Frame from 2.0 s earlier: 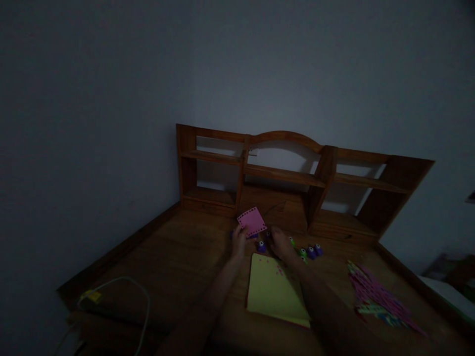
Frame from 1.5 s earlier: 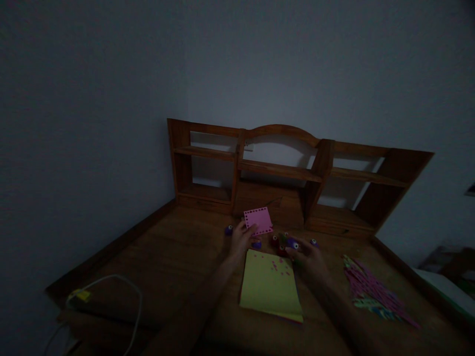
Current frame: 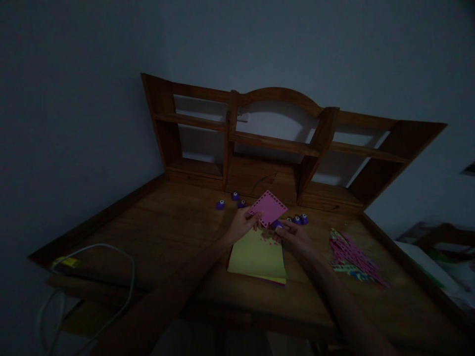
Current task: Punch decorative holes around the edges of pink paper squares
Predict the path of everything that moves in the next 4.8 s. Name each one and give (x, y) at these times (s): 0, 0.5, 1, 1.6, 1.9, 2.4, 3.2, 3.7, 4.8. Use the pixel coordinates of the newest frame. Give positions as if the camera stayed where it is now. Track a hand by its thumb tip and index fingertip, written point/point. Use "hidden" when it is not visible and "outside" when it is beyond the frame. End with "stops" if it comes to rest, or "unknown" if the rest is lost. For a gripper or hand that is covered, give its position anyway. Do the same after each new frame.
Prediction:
pink paper square with punched edges: (268, 208) (267, 208) (267, 208) (267, 209) (265, 210) (264, 210) (264, 211) (266, 215) (267, 218)
left hand: (263, 214)/(260, 220) (264, 215)/(262, 220) (263, 214)/(261, 219) (264, 215)/(261, 220) (267, 219)/(264, 225) (270, 222)/(266, 224) (270, 224)/(266, 226) (270, 226)/(267, 228) (272, 229)/(266, 239)

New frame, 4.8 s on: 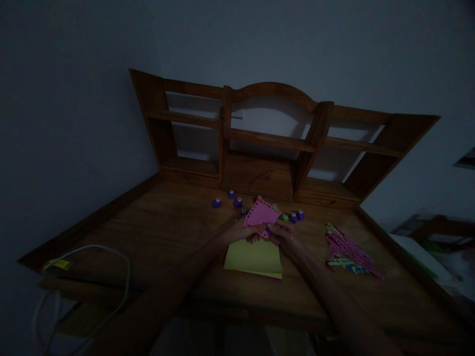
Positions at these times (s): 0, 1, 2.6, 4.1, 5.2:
pink paper square with punched edges: (262, 215) (262, 214) (254, 204) (247, 195) (258, 205)
left hand: (268, 225)/(262, 235) (263, 220)/(260, 232) (258, 211)/(257, 220) (247, 199)/(248, 210) (262, 213)/(259, 218)
right hand: (271, 227)/(265, 228) (273, 219)/(268, 224) (278, 218)/(271, 224) (276, 213)/(273, 210) unknown

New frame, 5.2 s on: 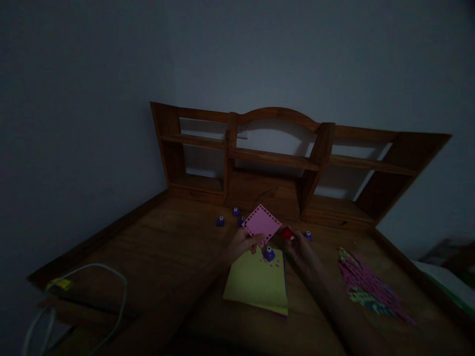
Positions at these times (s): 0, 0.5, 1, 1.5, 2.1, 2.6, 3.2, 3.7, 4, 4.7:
pink paper square with punched edges: (261, 225) (262, 224) (260, 221) (261, 222) (260, 221) (260, 221) (266, 228) (267, 230) (269, 232) (269, 235)
red craft punch: hidden (285, 231) (280, 235) (277, 238) (285, 234) (291, 238) (276, 249) (276, 250) (277, 249) hidden
left hand: (265, 235)/(262, 241) (264, 235)/(261, 242) (262, 232)/(258, 241) (264, 233)/(259, 239) (262, 233)/(258, 238) (262, 232)/(257, 240) (265, 236)/(261, 242) (267, 237)/(264, 242) (268, 239)/(266, 242) (271, 245)/(268, 248)

